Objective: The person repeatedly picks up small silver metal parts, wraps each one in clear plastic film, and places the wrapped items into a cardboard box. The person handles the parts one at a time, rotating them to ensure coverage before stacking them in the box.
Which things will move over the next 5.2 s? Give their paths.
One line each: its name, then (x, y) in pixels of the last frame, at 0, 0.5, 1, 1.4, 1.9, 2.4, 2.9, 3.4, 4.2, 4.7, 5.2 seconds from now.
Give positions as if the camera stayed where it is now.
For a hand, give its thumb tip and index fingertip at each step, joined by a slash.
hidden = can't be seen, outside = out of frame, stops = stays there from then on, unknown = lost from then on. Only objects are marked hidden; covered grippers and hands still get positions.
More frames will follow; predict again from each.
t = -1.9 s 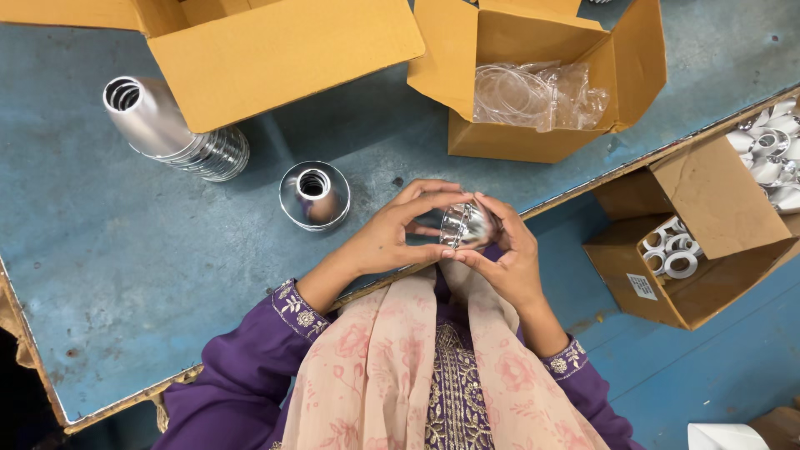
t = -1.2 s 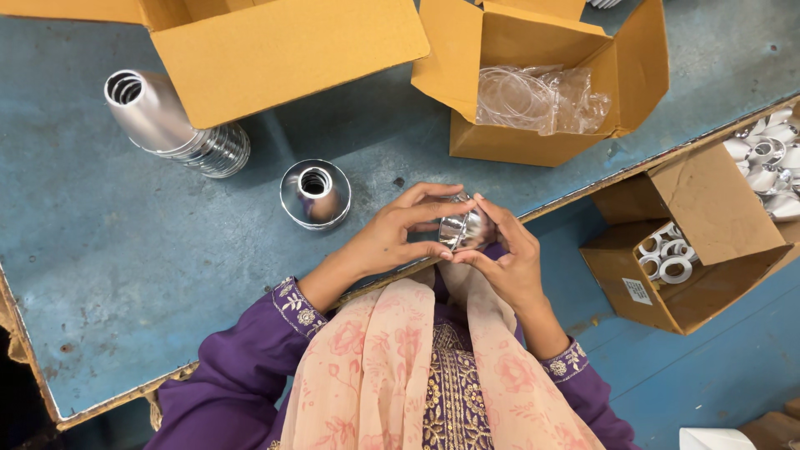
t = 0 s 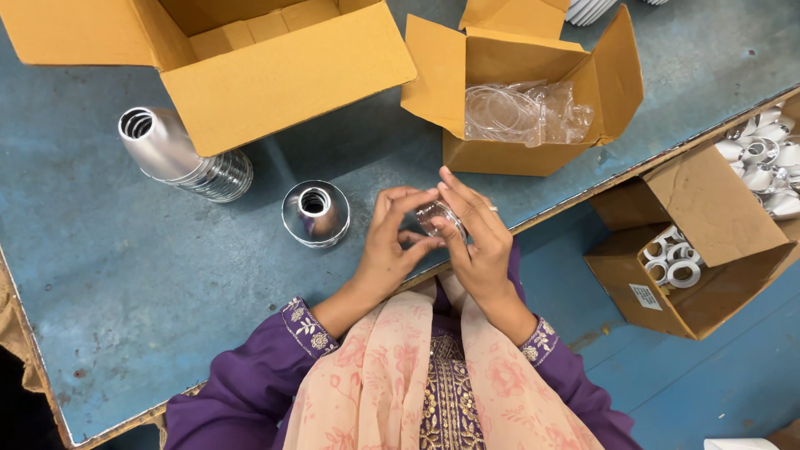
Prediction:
silver cone reflector with clear lens: (438, 221) (433, 222) (439, 238) (437, 239) (440, 221) (451, 240) (442, 229) (374, 159) (253, 36) (253, 36) hidden
silver cone reflector: (315, 210) (315, 210) (315, 210) (315, 210) (315, 210) (315, 210) (315, 210) (315, 210) (314, 217) (313, 200) (417, 213)
left hand: (441, 241)/(433, 191) (437, 235)/(431, 194) (448, 256)/(440, 209) (447, 259)/(440, 213) (433, 237)/(433, 205) (448, 262)/(451, 237) (436, 245)/(434, 215) (291, 10)/outside (325, 252)/(303, 174) (328, 247)/(297, 149) (379, 203)/(421, 172)
right hand: (433, 218)/(442, 185) (461, 219)/(456, 200) (442, 247)/(451, 228) (442, 243)/(451, 232) (471, 231)/(463, 222) (459, 259)/(465, 239) (492, 261)/(502, 214) (474, 223)/(475, 212) (548, 119)/(541, 85) (538, 135)/(528, 82) (520, 173)/(568, 85)

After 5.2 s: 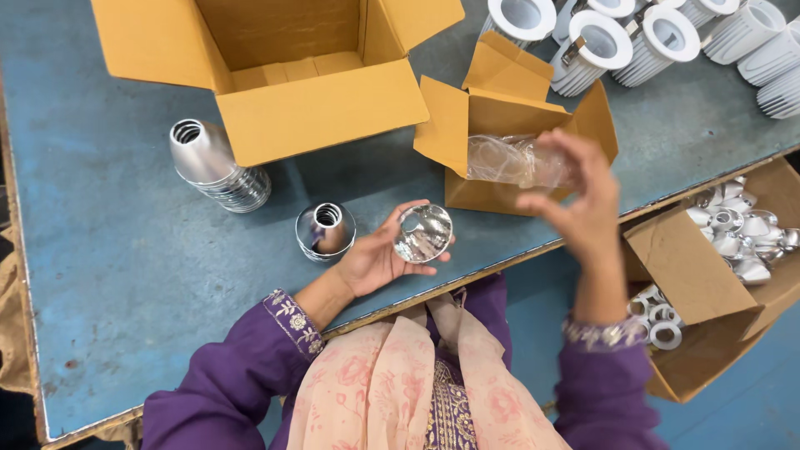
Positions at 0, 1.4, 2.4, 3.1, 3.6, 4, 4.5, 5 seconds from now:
silver cone reflector: (422, 234) (434, 256) (430, 263) (433, 263) (439, 258) (445, 256) (444, 255) (442, 242)
clear round lens: (545, 172) (449, 275) (445, 277) (443, 272) (440, 263) (444, 271) (442, 272) (438, 256)
left hand: (392, 220)/(428, 201) (424, 257)/(444, 233) (431, 263)/(448, 240) (436, 257)/(449, 238) (434, 271)/(444, 233) (441, 286)/(438, 246) (445, 285)/(434, 248) (437, 266)/(419, 229)
right hand: (514, 207)/(555, 139) (423, 307)/(469, 245) (418, 306)/(452, 267) (418, 293)/(451, 258) (446, 281)/(478, 228) (446, 273)/(457, 257) (448, 269)/(456, 257) (457, 259)/(460, 234)

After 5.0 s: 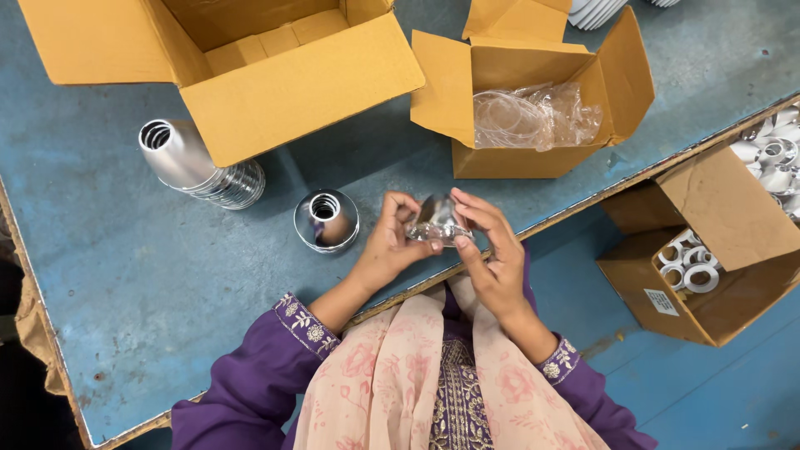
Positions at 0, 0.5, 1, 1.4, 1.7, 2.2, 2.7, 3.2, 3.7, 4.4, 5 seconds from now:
silver cone reflector: (439, 221) (433, 236) (435, 239) (430, 240) (309, 252) (204, 32) (140, 80) stops
silver cone reflector: (326, 217) (326, 217) (326, 217) (326, 217) (326, 217) (326, 217) (326, 217) (314, 209) (426, 200) stops
clear round lens: (439, 234) (441, 254) (443, 256) (441, 254) (368, 238) hidden hidden hidden hidden hidden hidden
left hand: (439, 244)/(417, 205) (450, 264)/(437, 215) (451, 268)/(440, 220) (447, 264)/(436, 213) (350, 256)/(321, 192) (197, 62)/outside (313, 250)/(316, 177) (318, 243)/(306, 178) (385, 188)/(424, 179) (385, 192)/(425, 183) (383, 196)/(421, 179)
right hand: (458, 236)/(460, 208) (445, 254)/(451, 237) (442, 257)/(452, 244) (441, 256)/(449, 236) (468, 230)/(464, 211) (450, 222)/(451, 219) (461, 217)/(457, 216) (470, 131)/(493, 84) (472, 140)/(480, 86) (474, 131)/(479, 72) (477, 119)/(499, 47)

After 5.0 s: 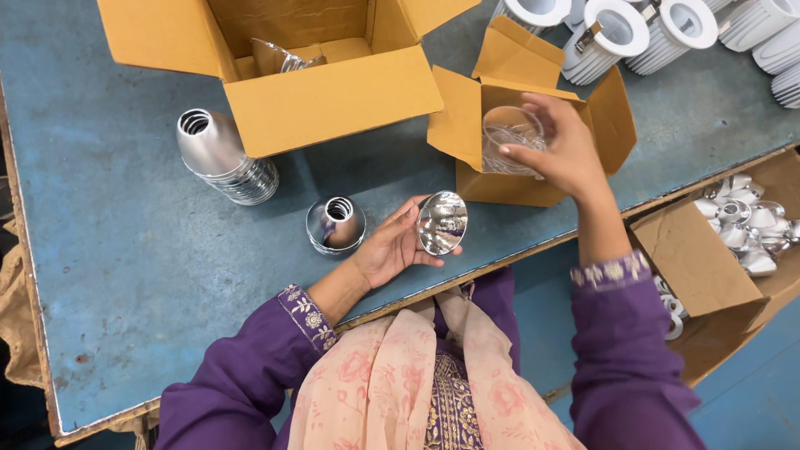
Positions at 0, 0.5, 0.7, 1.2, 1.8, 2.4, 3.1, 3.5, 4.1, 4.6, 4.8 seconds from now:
silver cone reflector: (441, 222) (432, 222) (430, 224) (448, 240) (457, 254) (458, 256) (458, 256) (458, 255) (461, 254) (452, 256) (465, 255)
clear round lens: (514, 132) (482, 250) (486, 249) (477, 256) (467, 262) (468, 265) (468, 266) (468, 265) (468, 261) (452, 256) (469, 252)
left hand: (411, 206)/(443, 197) (392, 203)/(434, 196) (394, 204)/(438, 203) (432, 244)/(452, 209) (447, 273)/(464, 228) (447, 274)/(466, 231) (447, 276)/(466, 232) (447, 277)/(465, 234) (445, 264)/(467, 228) (443, 244)/(460, 245) (443, 245)/(457, 230)
right hand: (499, 151)/(523, 94) (475, 287)/(519, 193) (474, 286)/(532, 193) (458, 295)/(493, 229) (447, 296)/(482, 247) (447, 296)/(483, 249) (445, 298)/(482, 252) (446, 298)/(482, 250) (444, 292)/(477, 245) (441, 285)/(455, 252) (455, 279)/(474, 247)

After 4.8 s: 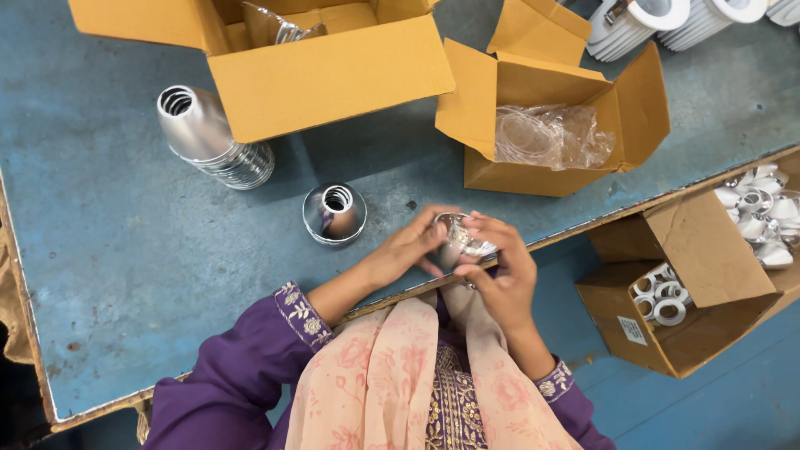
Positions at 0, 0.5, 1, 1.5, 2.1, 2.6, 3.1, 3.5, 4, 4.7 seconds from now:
silver cone reflector: (462, 240) (464, 261) (464, 255) (445, 243) (454, 254) (451, 254) (452, 259) (449, 248) (449, 250) (459, 248)
clear round lens: (468, 236) (466, 249) (466, 238) (461, 247) (472, 260) (468, 259) (463, 256) (458, 239) (458, 241) (458, 259)
left hand: (439, 229)/(455, 210) (453, 268)/(456, 241) (455, 257)/(452, 221) (454, 259)/(457, 207) (462, 276)/(469, 229) (461, 277)/(468, 227) (453, 246)/(468, 223) (432, 222)/(453, 217) (432, 225)/(451, 220) (445, 245)/(453, 223)
right hand: (451, 267)/(473, 232) (482, 267)/(473, 244) (487, 252)/(475, 234) (457, 286)/(473, 228) (462, 296)/(478, 232) (459, 298)/(474, 234) (463, 272)/(460, 227) (458, 260)/(468, 241) (462, 260)/(470, 248) (461, 256)/(493, 221)

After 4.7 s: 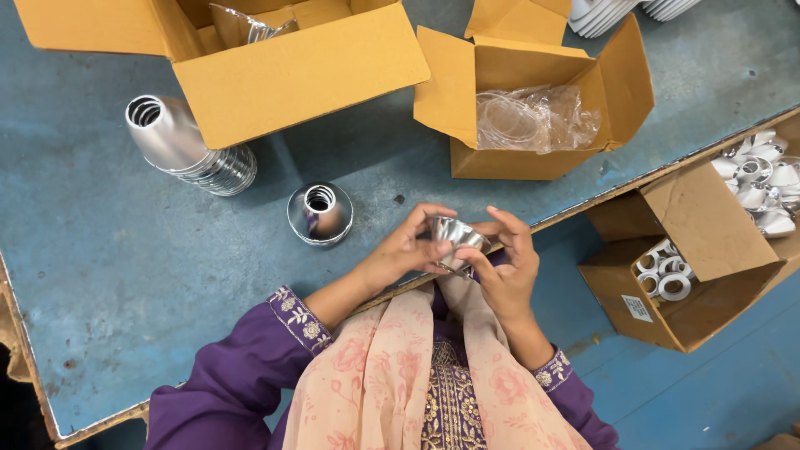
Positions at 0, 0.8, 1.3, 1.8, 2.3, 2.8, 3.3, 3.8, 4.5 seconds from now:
silver cone reflector: (456, 241) (456, 241) (454, 247) (450, 252) (337, 98) (243, 15) hidden hidden (255, 28)
silver cone reflector: (320, 210) (320, 210) (320, 210) (320, 210) (320, 210) (320, 210) (321, 206) (352, 170) (442, 200)
clear round lens: (456, 252) (465, 228) (461, 231) (456, 244) (337, 100) hidden hidden hidden hidden
left hand: (441, 240)/(449, 216) (422, 217)/(456, 217) (427, 228)/(452, 211) (445, 270)/(452, 235) (364, 173)/(308, 113) (264, 30)/outside (329, 241)/(330, 169) (381, 221)/(358, 129) (408, 176)/(458, 178)
right hand: (458, 250)/(490, 212) (478, 253)/(483, 236) (482, 251)/(486, 240) (463, 264)/(478, 254) (479, 248)/(491, 217) (478, 258)/(477, 245) (562, 158)/(563, 152) (476, 124)/(482, 80) (585, 128)/(594, 103)

